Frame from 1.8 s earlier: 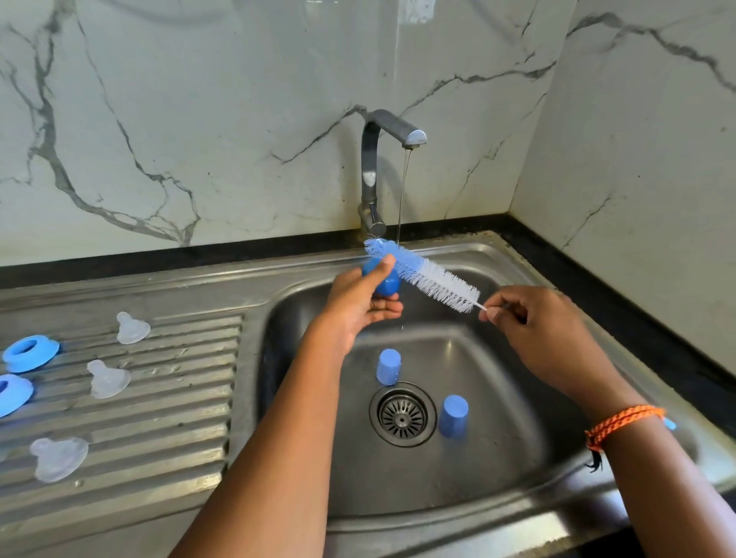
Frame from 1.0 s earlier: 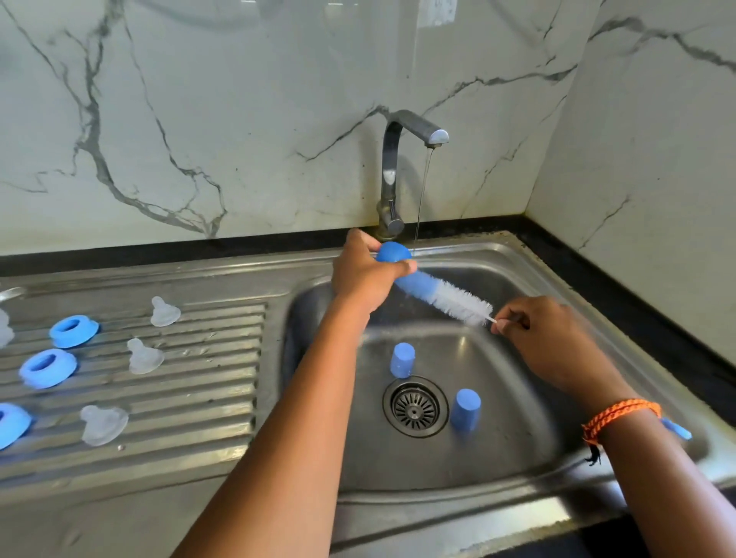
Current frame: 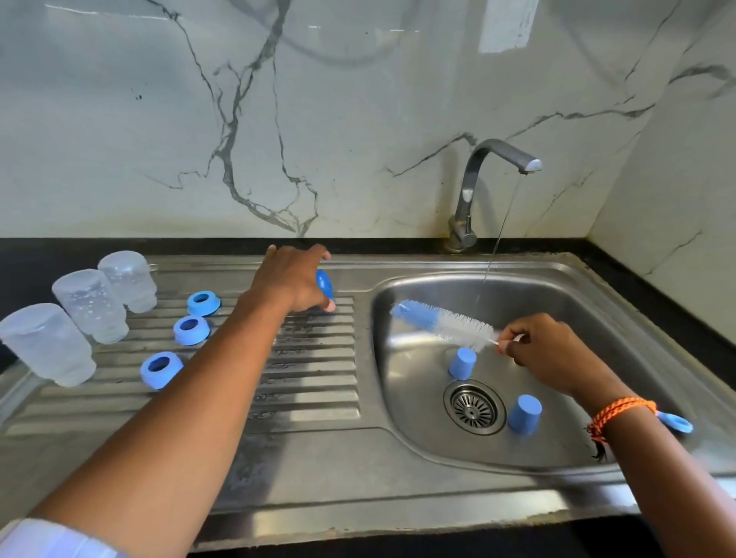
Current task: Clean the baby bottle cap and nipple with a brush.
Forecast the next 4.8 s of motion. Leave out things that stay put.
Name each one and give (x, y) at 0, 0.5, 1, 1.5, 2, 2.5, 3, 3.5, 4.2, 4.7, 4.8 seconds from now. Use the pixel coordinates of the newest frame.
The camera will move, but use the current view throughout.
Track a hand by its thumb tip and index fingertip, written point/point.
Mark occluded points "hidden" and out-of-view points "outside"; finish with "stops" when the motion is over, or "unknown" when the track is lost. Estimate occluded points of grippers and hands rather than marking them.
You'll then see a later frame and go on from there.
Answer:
blue and white bottle brush: (462, 328) (508, 325) (542, 329) (546, 327) (549, 291) (548, 290) (540, 292) (531, 299) (540, 293) (530, 304) (533, 297)
light blue flat-topped bottle cap: (462, 364) (462, 364) (466, 363) (458, 338) (467, 270) (453, 269) (461, 267) (444, 274) (477, 271) (443, 271) (457, 270)
left hand: (338, 307)/(326, 258) (418, 274)/(422, 278) (478, 368)/(473, 350) (467, 326)/(445, 327) (460, 277)/(460, 257) (460, 265)/(464, 272) (469, 262)/(475, 269) (460, 266)/(471, 272) (479, 265)/(487, 275) (452, 264)/(462, 270) (467, 267)/(472, 272)
right hand: (507, 348)/(501, 356) (553, 346)/(556, 358) (582, 354)/(592, 362) (586, 348)/(595, 357) (583, 322)/(586, 333) (584, 320)/(589, 328) (573, 323)/(576, 330) (566, 333)/(578, 341) stops

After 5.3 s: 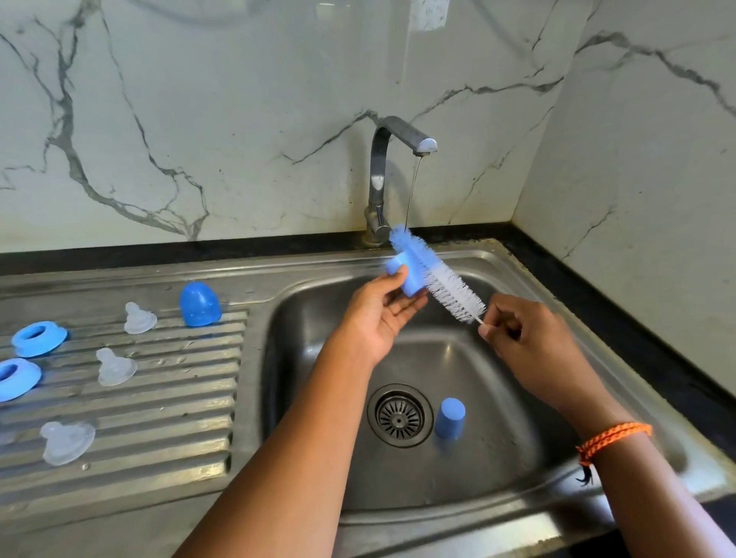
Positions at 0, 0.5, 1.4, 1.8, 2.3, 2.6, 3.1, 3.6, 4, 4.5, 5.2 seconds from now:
blue and white bottle brush: (452, 291) (445, 298) (447, 293) (451, 298) (441, 294) (443, 289) (439, 288) (447, 293) (470, 291) (455, 310) (451, 304)
light blue flat-topped bottle cap: (406, 272) (409, 285) (407, 279) (405, 288) (402, 282) (399, 279) (402, 278) (393, 271) (384, 270) (385, 283) (386, 279)
left hand: (405, 275)/(406, 274) (402, 282)/(416, 278) (404, 255)/(424, 261) (418, 273)/(415, 279) (387, 265)/(410, 262) (399, 259)/(404, 266) (389, 255)/(408, 263) (396, 268)/(405, 272) (378, 257)/(379, 266) (382, 261)/(389, 275) (377, 281)/(384, 272)
right hand: (487, 330)/(493, 339) (485, 333)/(491, 341) (476, 331)/(485, 340) (484, 335)/(493, 343) (471, 331)/(483, 341) (471, 328)/(482, 339) (468, 327)/(478, 337) (477, 329)/(490, 341) (511, 320)/(520, 329) (501, 330)/(509, 337) (496, 325)/(493, 335)

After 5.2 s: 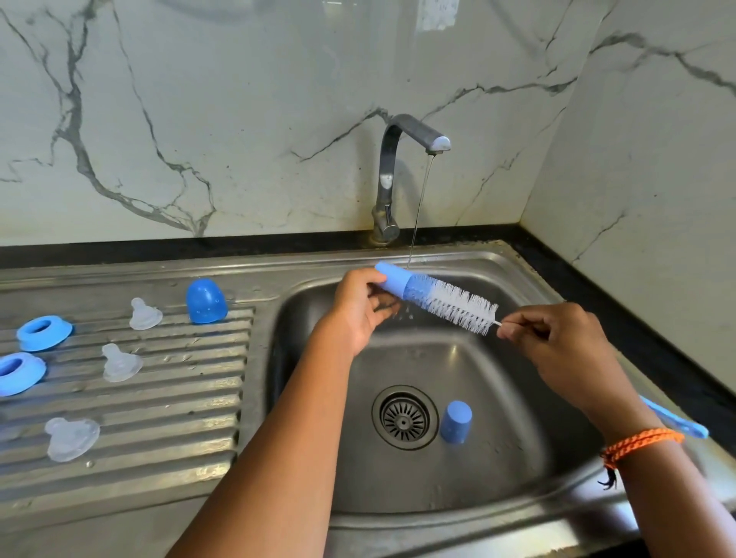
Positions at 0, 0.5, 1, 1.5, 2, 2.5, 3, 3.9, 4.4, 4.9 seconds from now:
blue and white bottle brush: (460, 306) (460, 300) (465, 311) (474, 290) (478, 305) (457, 309) (467, 310) (468, 309) (467, 299) (431, 316)
light blue flat-topped bottle cap: (393, 280) (375, 287) (393, 276) (392, 278) (399, 286) (388, 289) (392, 282) (394, 281) (356, 273) (272, 285)
left hand: (384, 281)/(392, 272) (363, 245)/(361, 286) (388, 286)/(387, 252) (377, 251)/(383, 286) (395, 294)/(392, 287) (386, 251)/(377, 296) (387, 285)/(390, 267) (388, 291)/(392, 268) (358, 257)/(346, 266) (263, 283)/(267, 256)
right hand: (506, 328)/(503, 338) (512, 314)/(509, 309) (507, 333)/(506, 343) (528, 305)/(523, 297) (526, 321)/(514, 317) (505, 322)/(493, 314) (510, 330)/(506, 343) (512, 328)/(505, 339) (511, 323)/(503, 328) (483, 341)/(468, 338)

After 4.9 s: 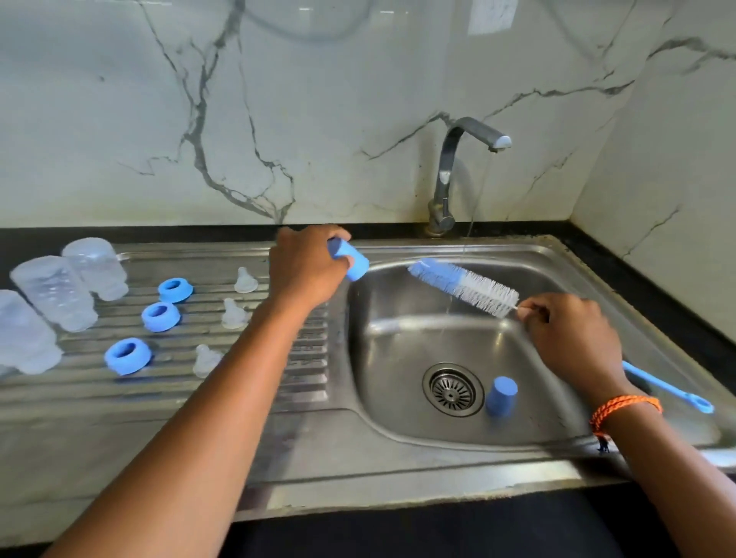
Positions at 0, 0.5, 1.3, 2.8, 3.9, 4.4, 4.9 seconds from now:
blue and white bottle brush: (484, 293) (437, 288) (503, 305) (508, 279) (514, 279) (526, 270) (526, 279)
light blue flat-topped bottle cap: (350, 260) (281, 300) stops
light blue flat-topped bottle cap: (501, 396) (501, 396) (501, 396) (418, 250) (447, 260) (474, 262) (462, 268)
left hand: (345, 257)/(348, 235) (275, 297)/(284, 269) (457, 314)/(457, 312) (428, 248)/(430, 253) (443, 256)/(456, 251) (485, 255)/(487, 255) (461, 260)/(472, 257)
right hand: (532, 316)/(518, 314) (478, 305)/(470, 310) (551, 326)/(555, 330) (547, 306)/(547, 311) (554, 308)/(552, 311) (563, 301)/(561, 307) (565, 306)/(565, 314)

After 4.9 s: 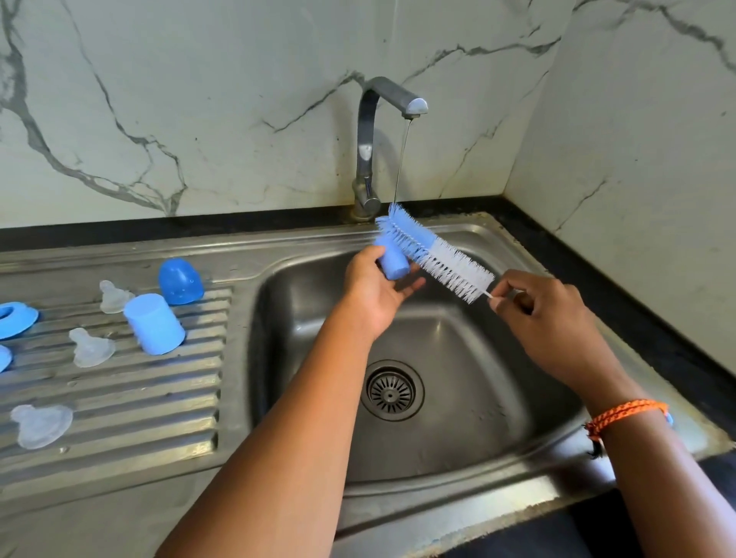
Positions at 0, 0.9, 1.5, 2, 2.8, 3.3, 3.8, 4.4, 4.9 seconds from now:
blue and white bottle brush: (455, 270) (452, 269) (463, 260) (445, 271) (454, 261) (436, 275) (442, 274) (447, 283) (457, 274)
light blue flat-topped bottle cap: (391, 258) (396, 259) (425, 263) (390, 257) (408, 255) (387, 257) (371, 247) (380, 262) (366, 253)
left hand: (387, 249)/(401, 245) (391, 226)/(410, 242) (421, 256)/(422, 261) (379, 230)/(399, 241) (407, 239)/(411, 251) (373, 244)/(399, 243) (389, 230)/(394, 233) (366, 240)/(392, 245) (371, 231)/(372, 236)
right hand: (498, 297)/(498, 308) (490, 299)/(490, 307) (491, 293)/(491, 304) (480, 305)/(483, 316) (488, 297)/(478, 309) (472, 306)/(460, 315) (476, 307)/(467, 319) (483, 313)/(474, 326) (494, 306)/(484, 321)

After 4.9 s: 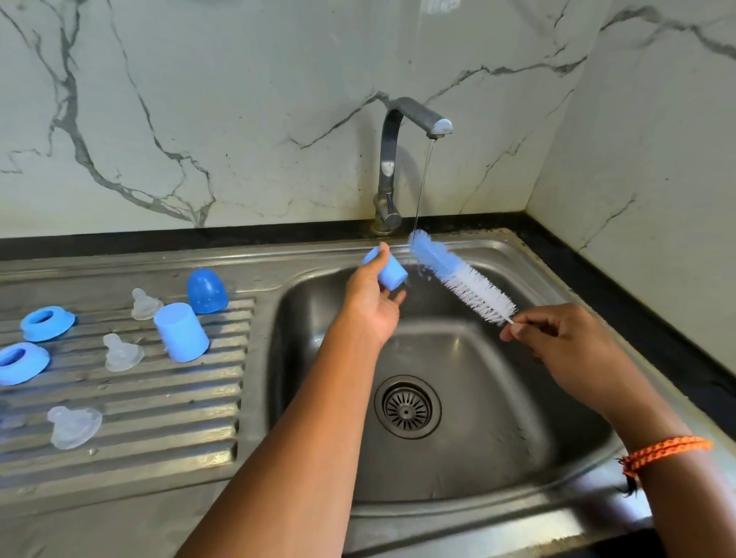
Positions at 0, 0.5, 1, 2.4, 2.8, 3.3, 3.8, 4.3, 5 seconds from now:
blue and white bottle brush: (478, 292) (476, 282) (482, 289) (478, 302) (482, 293) (476, 297) (471, 301) (464, 300) (476, 299)
light blue flat-topped bottle cap: (386, 268) (415, 251) (402, 263) (398, 265) (400, 269) (407, 268) (401, 265) (394, 281) (395, 287)
left hand: (392, 246)/(392, 251) (411, 248)/(414, 255) (424, 260)/(417, 260) (399, 267)/(400, 245) (402, 240)/(396, 270) (407, 265)/(410, 255) (392, 259)/(395, 264) (390, 233)/(378, 273) (391, 254)/(388, 291)
right hand: (516, 326)/(506, 341) (509, 320)/(499, 336) (521, 324)/(506, 326) (529, 327)/(505, 317) (546, 321)/(523, 307) (527, 318)/(507, 309) (523, 326)/(503, 311) (530, 323)/(503, 311) (553, 311)/(537, 299)

